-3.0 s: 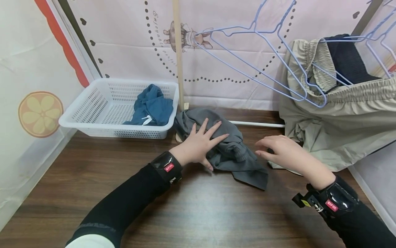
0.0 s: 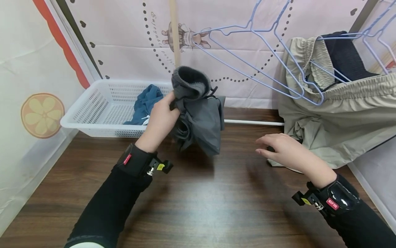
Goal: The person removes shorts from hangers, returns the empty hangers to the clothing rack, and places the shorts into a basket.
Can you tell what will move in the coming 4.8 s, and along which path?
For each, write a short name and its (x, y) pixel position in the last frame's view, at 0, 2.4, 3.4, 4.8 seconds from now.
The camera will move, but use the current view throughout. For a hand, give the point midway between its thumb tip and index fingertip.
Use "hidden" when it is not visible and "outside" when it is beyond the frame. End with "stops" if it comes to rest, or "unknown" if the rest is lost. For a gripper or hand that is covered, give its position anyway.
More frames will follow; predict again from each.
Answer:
dark gray shorts: (198, 110) hidden (127, 102) (130, 99)
right hand: (248, 146) (242, 153) (242, 154) (238, 137)

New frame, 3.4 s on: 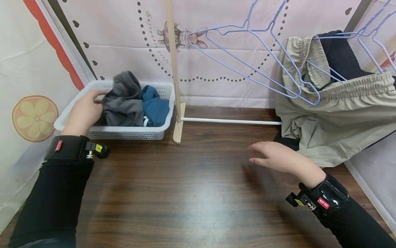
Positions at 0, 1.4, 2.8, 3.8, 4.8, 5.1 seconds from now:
khaki shorts: (333, 110) (333, 110) (333, 110) (333, 110) (323, 113) (322, 111)
left hand: (96, 96) (132, 99) (156, 111) (157, 114) (162, 116) (163, 117)
right hand: (240, 154) (236, 137) (291, 117) (347, 91) (371, 77) (370, 80)

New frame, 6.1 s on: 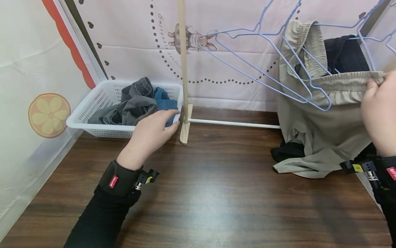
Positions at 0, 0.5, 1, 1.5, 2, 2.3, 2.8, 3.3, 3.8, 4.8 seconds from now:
khaki shorts: (323, 109) (317, 111) (311, 117) (303, 126) (292, 132) (285, 134) (276, 137) (266, 141) (257, 143) (255, 144)
blue wire hanger: (346, 47) (342, 49) (333, 66) (316, 84) (296, 96) (287, 103) (274, 112) (262, 118) (252, 125) (249, 122)
left hand: (172, 117) (174, 118) (175, 119) (179, 123) (179, 125) (180, 126) (181, 127) (183, 127) (187, 126) (192, 121)
right hand: (369, 78) (364, 85) (359, 102) (343, 114) (323, 122) (312, 126) (299, 132) (290, 135) (282, 139) (284, 131)

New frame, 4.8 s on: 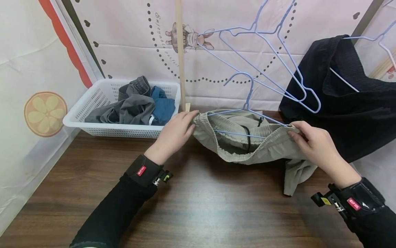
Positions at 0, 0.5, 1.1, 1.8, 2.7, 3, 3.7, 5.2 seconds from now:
khaki shorts: (251, 141) (248, 140) (248, 140) (249, 140) (248, 139) (248, 139) (243, 142) (241, 146)
blue wire hanger: (245, 120) (244, 117) (255, 119) (253, 121) (259, 120) (260, 120) (257, 121) (241, 116)
left hand: (189, 119) (185, 122) (191, 124) (202, 126) (188, 122) (187, 123) (192, 126) (175, 117)
right hand: (279, 129) (275, 122) (255, 118) (249, 121) (258, 120) (261, 119) (256, 120) (258, 124)

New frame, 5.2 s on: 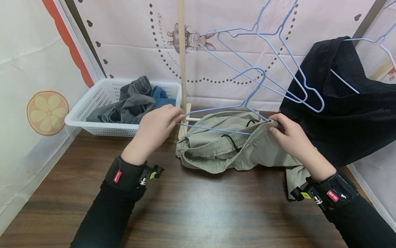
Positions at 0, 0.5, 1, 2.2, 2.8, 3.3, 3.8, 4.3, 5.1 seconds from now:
blue wire hanger: (241, 116) (233, 114) (222, 111) (226, 110) (231, 113) (249, 102) (301, 70) (342, 65) (360, 70)
left hand: (176, 117) (166, 115) (157, 112) (161, 114) (163, 113) (158, 106) (162, 108) (165, 111) (168, 113)
right hand: (259, 124) (260, 127) (263, 127) (263, 123) (276, 126) (299, 122) (341, 114) (365, 114) (378, 126)

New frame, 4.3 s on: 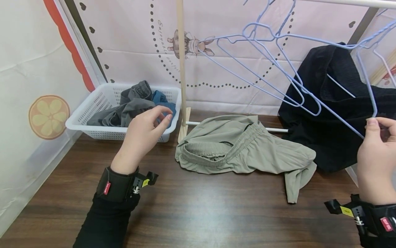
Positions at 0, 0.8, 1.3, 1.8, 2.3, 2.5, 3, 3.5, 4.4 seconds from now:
blue wire hanger: (337, 70) (355, 75) (346, 77) (321, 66) (305, 61) (306, 58) (294, 61) stops
left hand: (165, 115) (168, 117) (170, 117) (171, 118) (173, 119) (174, 120) (176, 122) (177, 122) (181, 126)
right hand: (361, 117) (374, 130) (369, 126) (350, 109) (335, 99) (333, 96) (323, 94) (323, 94) (311, 104)

